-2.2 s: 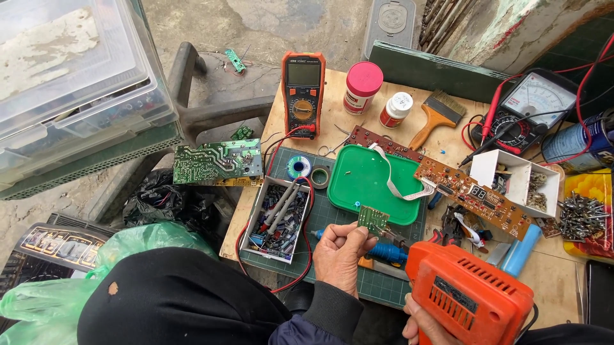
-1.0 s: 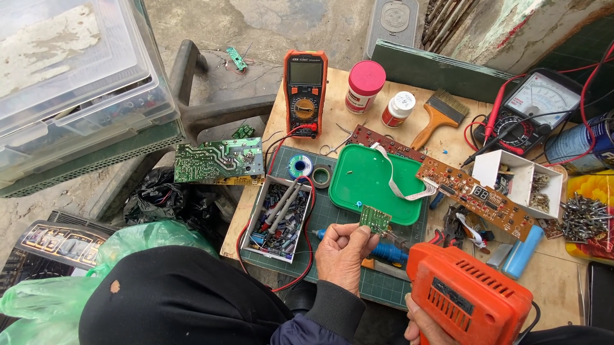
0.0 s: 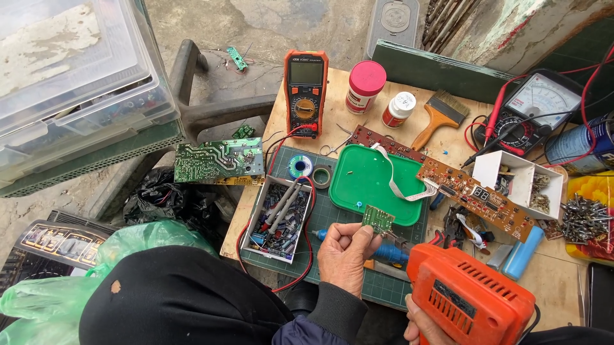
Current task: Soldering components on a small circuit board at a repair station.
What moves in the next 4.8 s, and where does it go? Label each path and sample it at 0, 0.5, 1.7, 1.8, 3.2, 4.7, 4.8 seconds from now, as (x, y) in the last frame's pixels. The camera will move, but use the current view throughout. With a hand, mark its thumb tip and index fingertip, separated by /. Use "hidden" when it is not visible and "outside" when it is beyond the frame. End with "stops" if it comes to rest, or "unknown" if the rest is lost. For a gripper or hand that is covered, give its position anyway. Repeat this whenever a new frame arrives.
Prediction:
orange soldering gun: (467, 291) (472, 292) (472, 293) (469, 293) (488, 298) outside outside
right hand: (409, 294)/(408, 308) (412, 293)/(409, 305) (415, 294)/(413, 297) (412, 293)/(412, 297) (424, 294)/(418, 302) (596, 230)/(592, 241) (595, 228)/(590, 238)

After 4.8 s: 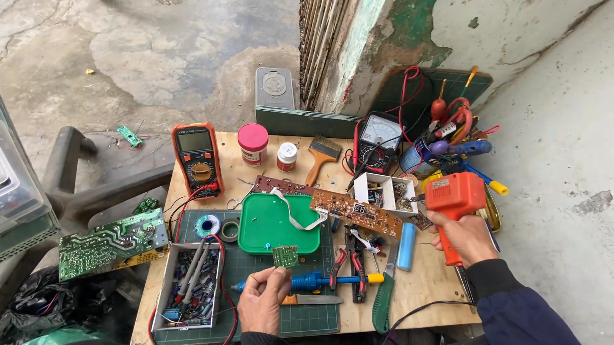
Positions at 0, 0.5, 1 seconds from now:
small green circuit board: (285, 256) (285, 258) (280, 269)
left hand: (281, 269)/(277, 270) (281, 270)/(274, 271) (271, 264)/(270, 258)

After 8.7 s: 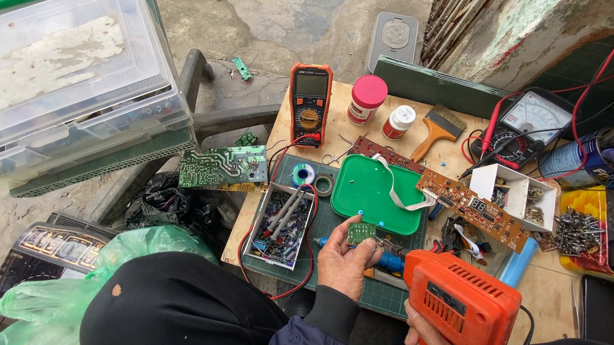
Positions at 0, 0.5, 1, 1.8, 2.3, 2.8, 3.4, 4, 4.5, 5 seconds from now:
small green circuit board: (361, 233) (359, 225) (367, 199) (371, 209) (374, 212) stops
orange soldering gun: hidden hidden (493, 294) (462, 272) (459, 271) (459, 272) (458, 275) stops
left hand: (371, 240)/(360, 216) (368, 232)/(357, 210) (373, 204)/(365, 185) (375, 216)/(359, 200) (378, 219)/(370, 205) (378, 219)/(367, 206) (380, 220)/(362, 206) stops

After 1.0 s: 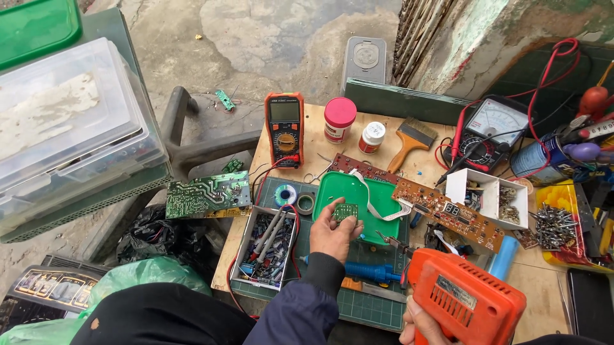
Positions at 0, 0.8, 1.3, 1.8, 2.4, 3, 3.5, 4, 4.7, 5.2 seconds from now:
small green circuit board: (345, 213) (351, 222) (352, 225) (352, 227) stops
orange soldering gun: (463, 294) (433, 275) (431, 275) (431, 276) (431, 279) (434, 281) stops
left hand: (351, 218)/(343, 200) (354, 229)/(340, 215) (356, 232)/(349, 219) (356, 232)/(347, 220) stops
right hand: (413, 295)/(409, 304) (386, 277)/(389, 284) (385, 277)/(387, 282) (386, 277)/(389, 281) (384, 281)/(390, 282) (387, 280)/(393, 281) (385, 281)/(390, 281) (379, 287)/(419, 255) (380, 287)/(417, 257) (386, 288)/(421, 258)

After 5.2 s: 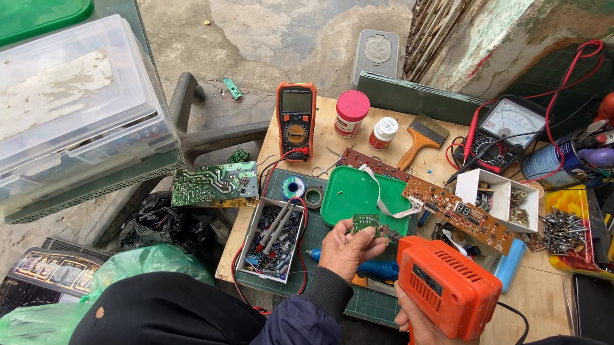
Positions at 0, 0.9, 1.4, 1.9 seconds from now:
small green circuit board: (366, 225) (364, 216) (353, 204) (366, 208)
orange soldering gun: (446, 284) (479, 283) outside (611, 237)
left hand: (370, 231)/(354, 220) (368, 220)/(355, 216) (360, 205)/(341, 197) (374, 212)/(358, 204)
right hand: (398, 286)/(434, 257) (431, 274)/(435, 274) (599, 262)/(596, 266) (558, 235)/(558, 237)

